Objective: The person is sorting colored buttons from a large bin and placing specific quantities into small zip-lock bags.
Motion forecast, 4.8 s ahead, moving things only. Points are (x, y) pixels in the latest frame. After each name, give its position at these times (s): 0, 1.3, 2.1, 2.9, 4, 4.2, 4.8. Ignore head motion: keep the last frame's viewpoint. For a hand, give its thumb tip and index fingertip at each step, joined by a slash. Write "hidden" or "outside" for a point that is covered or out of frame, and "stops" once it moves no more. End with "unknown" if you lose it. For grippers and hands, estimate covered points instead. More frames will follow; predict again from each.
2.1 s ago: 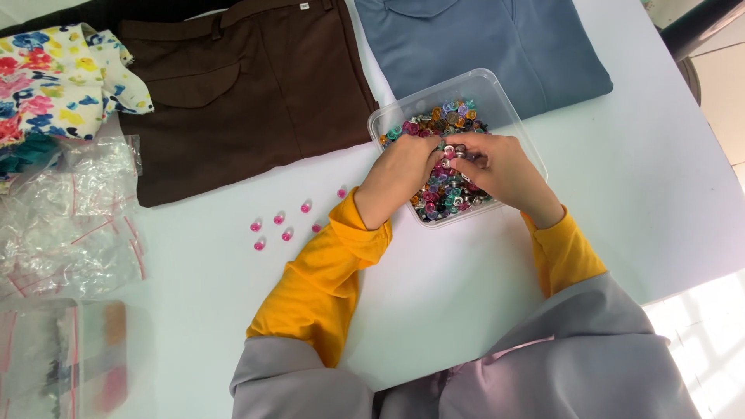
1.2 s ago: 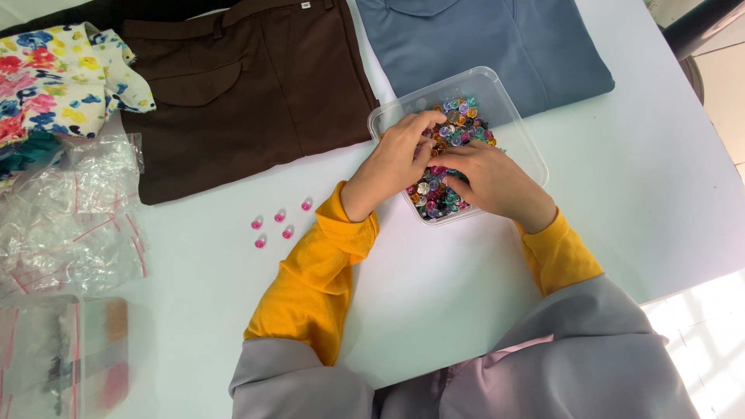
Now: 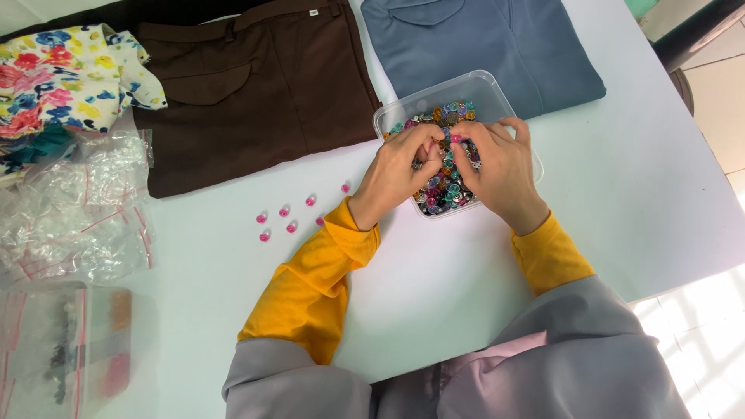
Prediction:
small clear zip-lock bag: hidden hidden hidden hidden (211, 245) (208, 247) (199, 210)
pink button: (456, 139) (253, 216) hidden (250, 219) stops
left hand: (437, 148)/(444, 136) (229, 247)/(220, 236) (163, 264)/(163, 266) (201, 252)/(168, 239) (227, 252)/(206, 233) (218, 251)/(197, 229) (211, 245)/(197, 239)
right hand: (456, 142)/(456, 134) (236, 226)/(228, 225) (179, 259)/(161, 244) (159, 232)/(130, 233) (208, 232)/(188, 213) (203, 229)/(190, 210) (211, 184)/(204, 164)

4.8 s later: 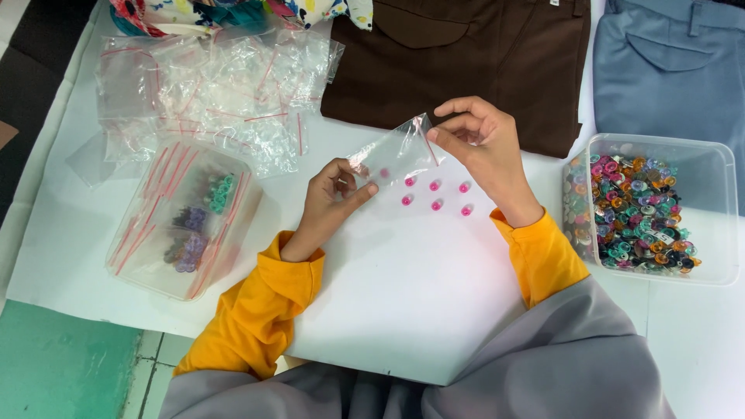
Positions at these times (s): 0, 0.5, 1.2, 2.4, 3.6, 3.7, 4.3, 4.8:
small clear zip-lock bag: (393, 152) (409, 155) (411, 154) (367, 192) (362, 189) (356, 185) (340, 182) (364, 212)
pink button: hidden hidden hidden (374, 183) (374, 183) (374, 183) (381, 175) (388, 166)
left hand: (379, 188)/(365, 175) (376, 186)/(369, 181) (371, 182)/(366, 173) (389, 205)/(365, 159) (379, 196)/(370, 158) (379, 193)/(361, 149) (321, 163)/(360, 147) (349, 192)/(395, 196)
right hand: (431, 135)/(435, 113) (437, 131)/(440, 114) (430, 131)/(432, 118) (386, 181)/(378, 163) (381, 179)/(372, 170) (392, 165)/(380, 159) (387, 184)/(376, 185) (389, 176)/(385, 160)

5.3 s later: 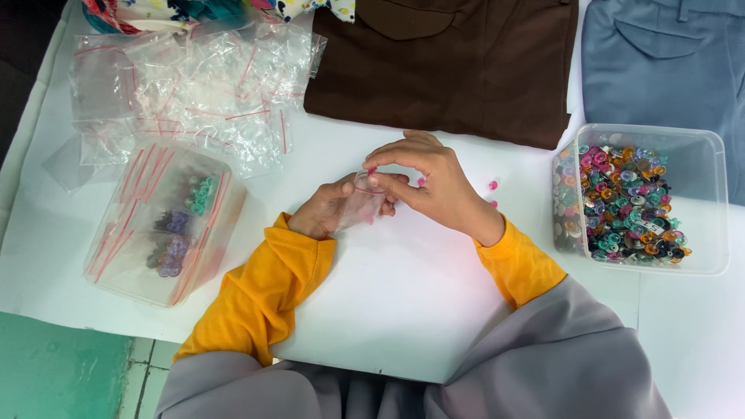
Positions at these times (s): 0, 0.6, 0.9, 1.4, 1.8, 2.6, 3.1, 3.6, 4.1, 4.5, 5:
small clear zip-lock bag: (361, 204) (343, 178) (340, 173) (363, 199) (365, 204) (348, 171) (409, 188) (415, 191) (399, 156) (410, 168) (418, 184)
pink button: (371, 170) (346, 207) (342, 201) hidden hidden hidden hidden hidden hidden hidden hidden
pink button: (369, 218) (362, 202) (360, 193) hidden hidden hidden hidden hidden hidden hidden hidden
pink button: (393, 196) (393, 196) (389, 195) (384, 172) hidden hidden hidden hidden hidden hidden hidden
pink button: (421, 182) (421, 182) (421, 182) (421, 182) (421, 182) (438, 172) (450, 167) hidden hidden hidden hidden
pink button: hidden hidden hidden (421, 202) (419, 197) (416, 190) (442, 168) hidden hidden hidden hidden
pink button: (454, 181) (454, 181) (454, 181) (454, 181) (454, 181) (454, 181) (454, 181) (454, 181) (454, 181) (474, 160) (441, 158)
pink button: hidden hidden hidden hidden hidden hidden (463, 208) (463, 208) (466, 179) (467, 158) hidden
left hand: (351, 182)/(389, 189) (315, 149)/(371, 142) (311, 140)/(358, 136) (350, 181)/(391, 175) (354, 191)/(389, 187) (324, 134)/(369, 144) (406, 168)/(441, 171) (406, 173)/(444, 178) (376, 124)/(417, 133) (392, 139)/(431, 144) (412, 170)/(441, 170)
right hand: (371, 177)/(365, 168) (402, 190)/(390, 174) (394, 199)/(391, 201) (386, 183)/(374, 170) (381, 188)/(372, 177) (425, 195)/(416, 189) (442, 179)/(438, 168) (444, 179)/(434, 164) (452, 216)/(449, 170) (467, 165)/(462, 159) (444, 166)/(431, 154)

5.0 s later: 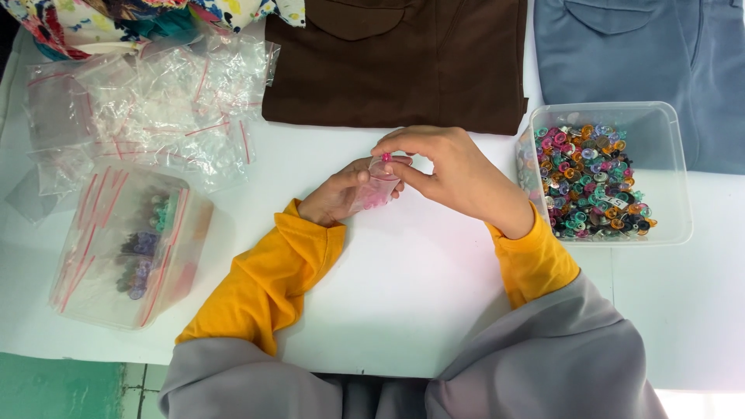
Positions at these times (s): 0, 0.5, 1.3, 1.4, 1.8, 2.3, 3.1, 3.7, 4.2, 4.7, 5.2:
small clear zip-lock bag: (377, 184) (360, 157) (375, 184) (374, 186) (364, 165) (409, 145) (403, 139) (393, 132) (388, 127) (387, 134) (391, 137)
left hand: (367, 170)/(399, 167) (336, 126)/(376, 132) (364, 166)/(401, 166) (362, 164)/(398, 164) (334, 133)/(379, 129) (401, 159)/(405, 149) (399, 166)/(401, 151) (409, 170)/(404, 157) (398, 163)/(393, 156) (407, 170)/(403, 153) (406, 169)/(406, 152)
right hand: (388, 164)/(374, 154) (447, 183)/(447, 157) (380, 163)/(381, 152) (375, 167)/(373, 167) (376, 176)/(388, 153) (409, 153)/(407, 155) (415, 154)/(411, 150) (414, 159)/(414, 147) (412, 168)/(412, 143) (413, 161)/(410, 151) (410, 166)/(408, 160)

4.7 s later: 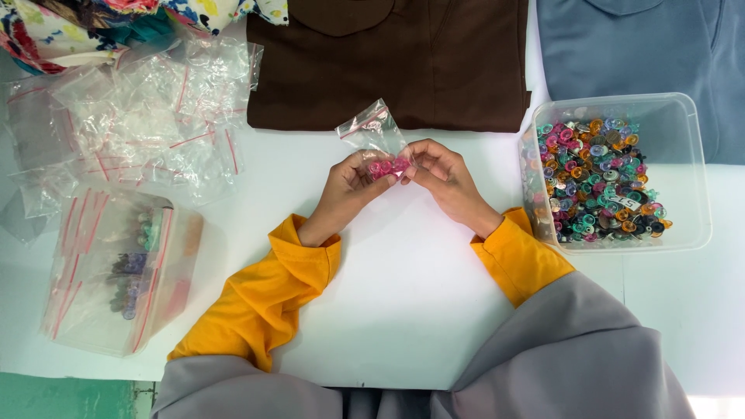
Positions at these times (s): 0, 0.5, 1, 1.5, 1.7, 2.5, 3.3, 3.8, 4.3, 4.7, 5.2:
small clear zip-lock bag: (377, 140) (381, 143) (387, 150) (399, 141) (398, 135) (390, 159) (390, 146) (398, 150) (401, 146) (409, 156) (411, 158)
left hand: (399, 179)/(394, 160) (398, 177)/(397, 159) (395, 183)/(394, 159) (396, 179)/(390, 149) (388, 172)/(389, 152) (383, 176)/(380, 169) (381, 166)/(383, 157) (387, 169)/(387, 165) (404, 191)/(395, 164) (399, 191)/(393, 168) (397, 190)/(394, 169)
right hand: (406, 168)/(402, 157) (402, 174)/(400, 167) (393, 184)/(397, 169) (403, 170)/(408, 151) (404, 166)/(410, 145) (410, 170)/(410, 149) (416, 165)/(410, 146) (397, 180)/(393, 163) (400, 173)/(398, 164) (395, 178)/(394, 172) (396, 174)/(395, 171)

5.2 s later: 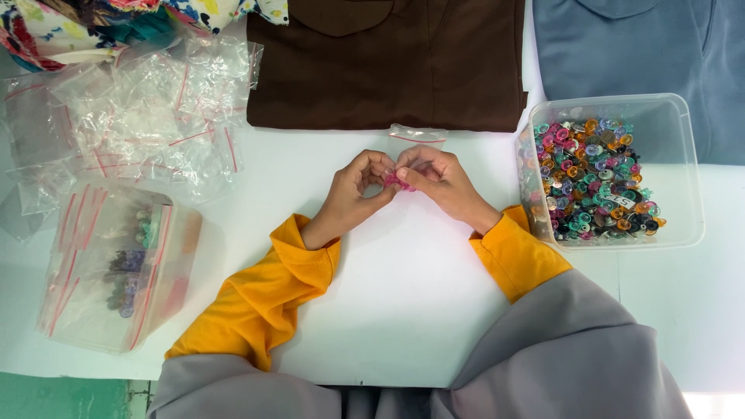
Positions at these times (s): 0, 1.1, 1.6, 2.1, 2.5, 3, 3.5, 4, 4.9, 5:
small clear zip-lock bag: (410, 156) (408, 156) (403, 162) (401, 149) (398, 150) (392, 145) (392, 150) (399, 174) (393, 178) (394, 180)
left hand: (396, 189)/(393, 168) (398, 184)/(392, 171) (390, 179)/(385, 173) (389, 171)/(385, 158) (389, 172)/(385, 165) (390, 170)/(384, 159) (395, 176)/(390, 166) (388, 191)/(392, 174) (377, 157)/(383, 162) (378, 159)/(380, 166)
right hand: (395, 172)/(394, 169) (392, 175)/(391, 169) (405, 162)/(399, 163) (400, 175)/(399, 157) (402, 170)/(403, 155) (403, 170)/(404, 156) (398, 177)/(398, 165) (402, 175)/(397, 164) (408, 161)/(401, 155) (408, 161)/(401, 156)

